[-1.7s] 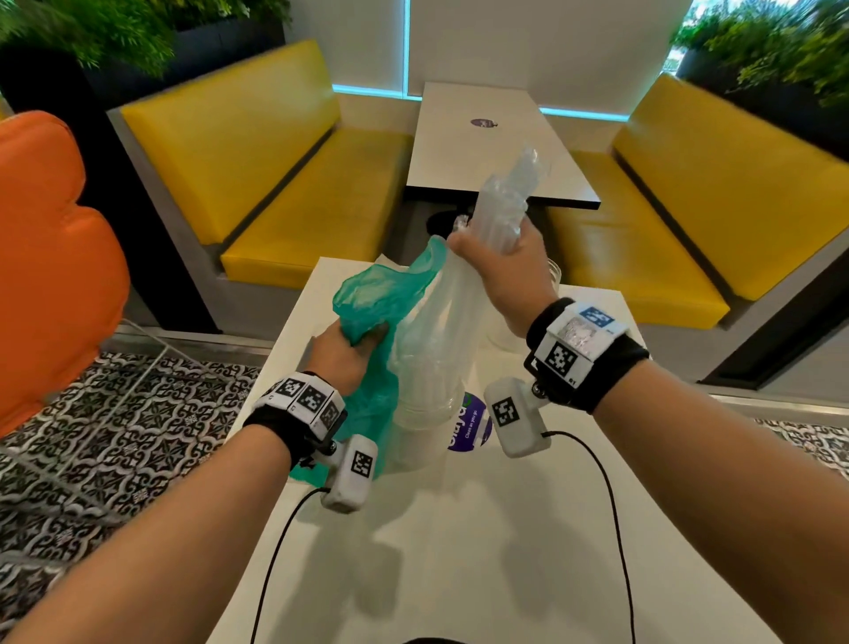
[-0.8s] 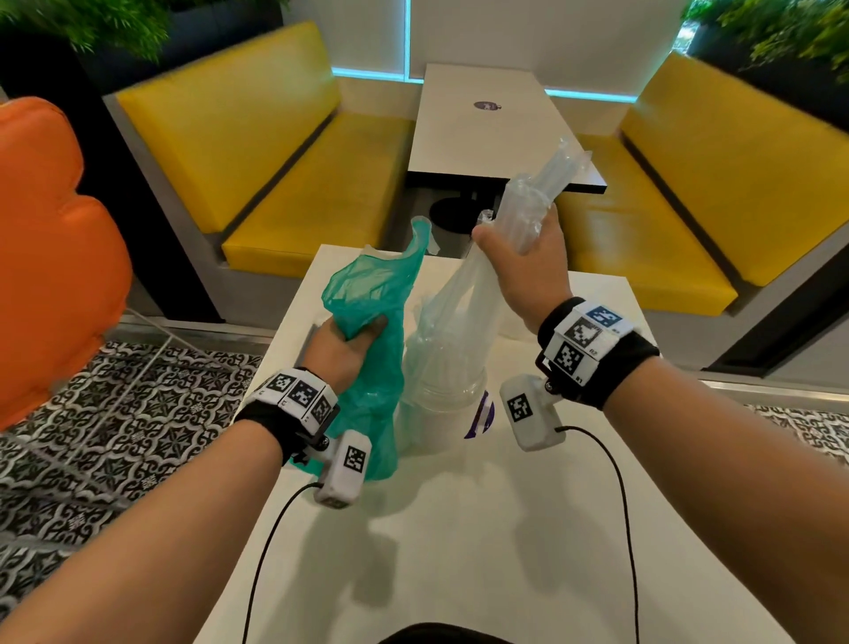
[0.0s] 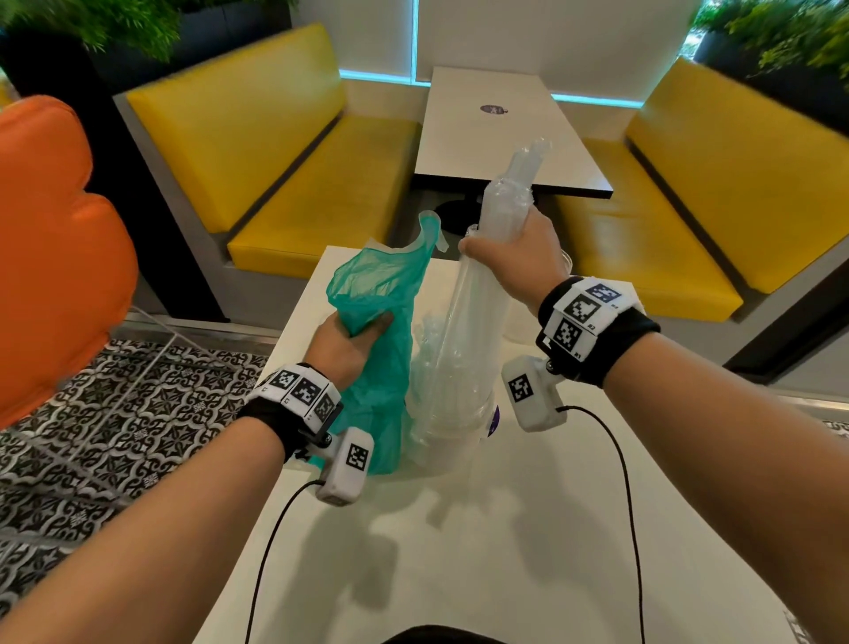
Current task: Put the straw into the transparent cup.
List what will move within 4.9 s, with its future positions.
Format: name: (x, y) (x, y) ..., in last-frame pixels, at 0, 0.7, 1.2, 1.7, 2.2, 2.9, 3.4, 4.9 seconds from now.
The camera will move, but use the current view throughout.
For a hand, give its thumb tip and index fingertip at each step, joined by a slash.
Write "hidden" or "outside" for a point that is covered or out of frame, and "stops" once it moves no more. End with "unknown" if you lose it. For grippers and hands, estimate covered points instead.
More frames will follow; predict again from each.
green plastic bag: (379, 343) (401, 309) (414, 309) (348, 307) (349, 301) (351, 296) (347, 300) (346, 306)
large bundle of clear wrapped straws: (483, 281) (473, 277) (474, 281) (484, 296) (472, 321) (466, 336) (465, 342) (456, 356)
left hand: (394, 309)/(383, 310) (423, 302)/(420, 293) (448, 299)/(439, 286) (381, 275)/(366, 264) (383, 269)/(368, 258) (384, 264)/(368, 253) (380, 266)/(365, 254) (377, 273)/(362, 263)
right hand: (459, 238)/(489, 203) (441, 246)/(454, 220) (438, 242)/(446, 230) (457, 264)/(479, 244) (445, 319)/(459, 296) (444, 302)/(465, 317) (483, 232)/(454, 250) (454, 293)/(492, 262)

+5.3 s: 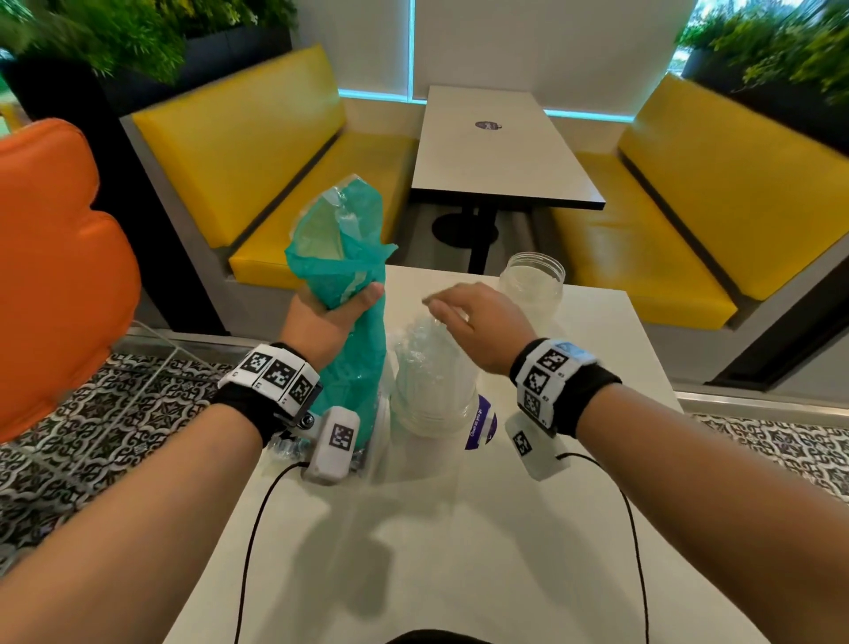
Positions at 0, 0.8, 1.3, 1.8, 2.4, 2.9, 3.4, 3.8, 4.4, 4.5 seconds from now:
green plastic bag: (348, 308) (345, 323) (345, 334) (347, 325) (348, 328) (365, 330) (367, 329) (365, 330) (374, 349) (372, 350)
single clear wrapped straw: hidden (359, 254) (400, 281) (446, 259) (437, 310) hidden hidden hidden hidden hidden
transparent cup holding straws: (431, 425) (431, 425) (431, 425) (431, 425) (453, 425) stops
left hand: (379, 283)/(365, 272) (378, 315)/(365, 306) (380, 325)/(370, 315) (378, 308)/(367, 301) (379, 310)/(365, 305) (399, 315)/(385, 307) (400, 320)/(389, 312) (396, 332)/(383, 322) (354, 363)/(353, 315) (381, 338)/(368, 306)
right hand: (433, 296)/(425, 295) (379, 228)/(367, 224) (409, 206)/(413, 214) (444, 198)/(447, 199) (423, 286)/(429, 277) (439, 338)/(434, 309) (428, 322)/(433, 301) (384, 295)/(371, 301) (360, 343)/(363, 315) (360, 346)/(354, 314)

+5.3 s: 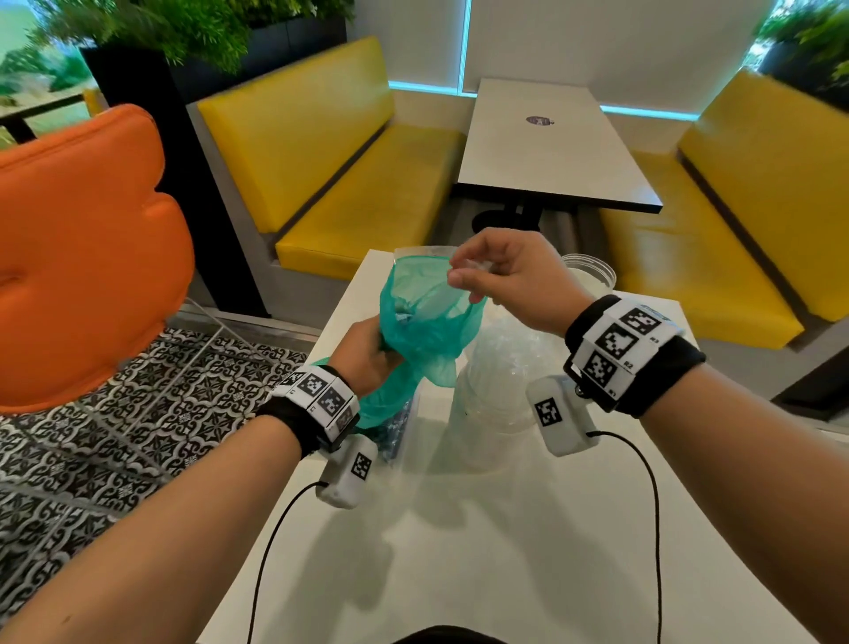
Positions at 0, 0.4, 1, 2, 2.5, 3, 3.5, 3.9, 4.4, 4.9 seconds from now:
green plastic bag: (418, 339) (423, 337) (404, 325) (428, 324) (426, 323) (432, 322) (428, 321) (432, 322) (432, 327) (424, 318)
small bunch of clear wrapped straws: (444, 289) (461, 280) (485, 228) (541, 259) (549, 256) (540, 264) (520, 308) (515, 293) (515, 335) hidden
left hand: (405, 346)/(403, 335) (413, 339)/(410, 325) (392, 334)/(388, 332) (428, 317)/(409, 315) (426, 316)/(409, 317) (433, 316)/(416, 317) (425, 315)/(408, 313) (429, 321)/(415, 320) (430, 323)/(415, 322) (414, 326)/(404, 327)
right hand: (446, 277)/(449, 265) (441, 279)/(446, 267) (510, 163)/(518, 167) (523, 200)/(543, 200) (521, 248)/(538, 246) (514, 276)/(534, 272) (491, 326)/(518, 324) (496, 288)/(508, 300) (494, 334)/(503, 267) (477, 330)/(482, 294)

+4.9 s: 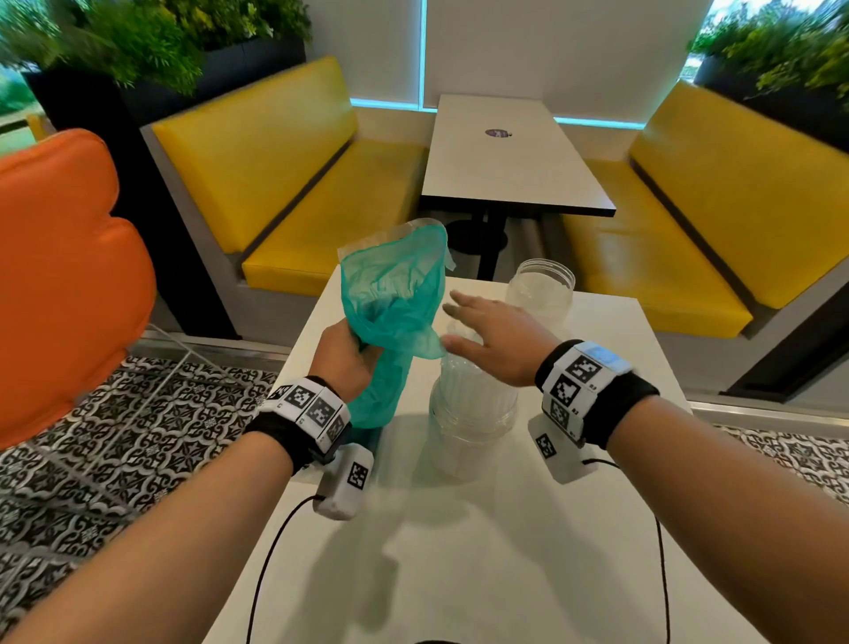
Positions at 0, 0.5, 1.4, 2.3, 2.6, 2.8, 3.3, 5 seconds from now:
green plastic bag: (390, 329) (397, 334) (402, 351) (391, 352) (373, 346) (385, 337) (390, 337) hidden
single clear wrapped straw: hidden hidden (414, 278) (466, 240) (503, 235) (497, 262) (479, 322) hidden
left hand: (379, 337)/(371, 339) (385, 341)/(381, 346) (387, 354)/(382, 359) (369, 338)/(369, 341) (364, 328)/(357, 339) (375, 326)/(369, 334) (381, 325)/(373, 331) unknown
right hand: (442, 338)/(445, 302) (439, 357)/(440, 319) (423, 250)/(433, 252) (467, 180)/(476, 212) (503, 144)/(511, 194) (484, 195)/(497, 227) (455, 310)/(472, 324) unknown

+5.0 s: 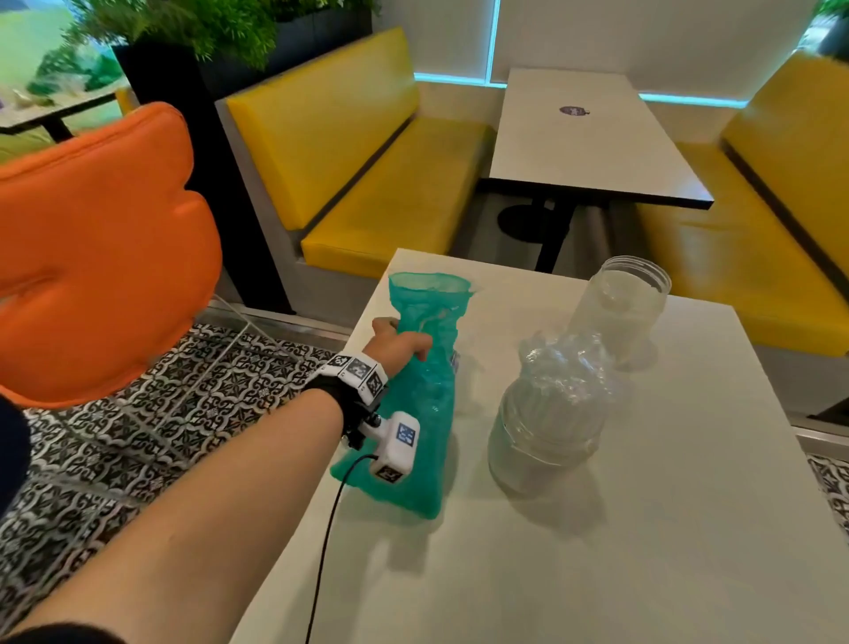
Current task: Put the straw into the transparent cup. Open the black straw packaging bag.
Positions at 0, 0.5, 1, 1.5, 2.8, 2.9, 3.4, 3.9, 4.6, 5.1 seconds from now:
clear bag of black straws: hidden (402, 360) hidden hidden (521, 337) (531, 345) (539, 369) (516, 326) (520, 263) (568, 249)

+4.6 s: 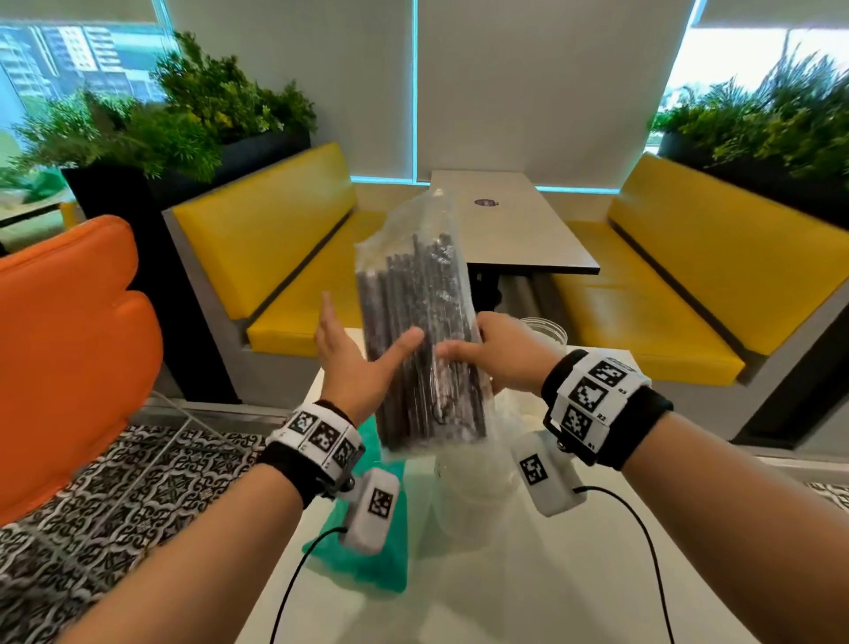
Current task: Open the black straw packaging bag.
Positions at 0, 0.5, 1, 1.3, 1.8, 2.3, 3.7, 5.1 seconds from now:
clear bag of black straws: (422, 332) (453, 319) (457, 362) (459, 367) (431, 351) (430, 333) (391, 394) (414, 384)
left hand: (419, 328)/(328, 290) (427, 365)/(434, 302) (415, 324)/(414, 307) (419, 329)/(418, 301) (369, 312)/(372, 303) (389, 319)/(342, 255) (390, 298)/(397, 291) (411, 320)/(413, 325)
right hand: (432, 346)/(451, 354) (435, 283)/(448, 313) (387, 334)/(374, 319) (380, 320)/(376, 320) (460, 303)/(461, 275) (445, 301)/(448, 297) (393, 302)/(390, 320) (411, 283)/(440, 282)

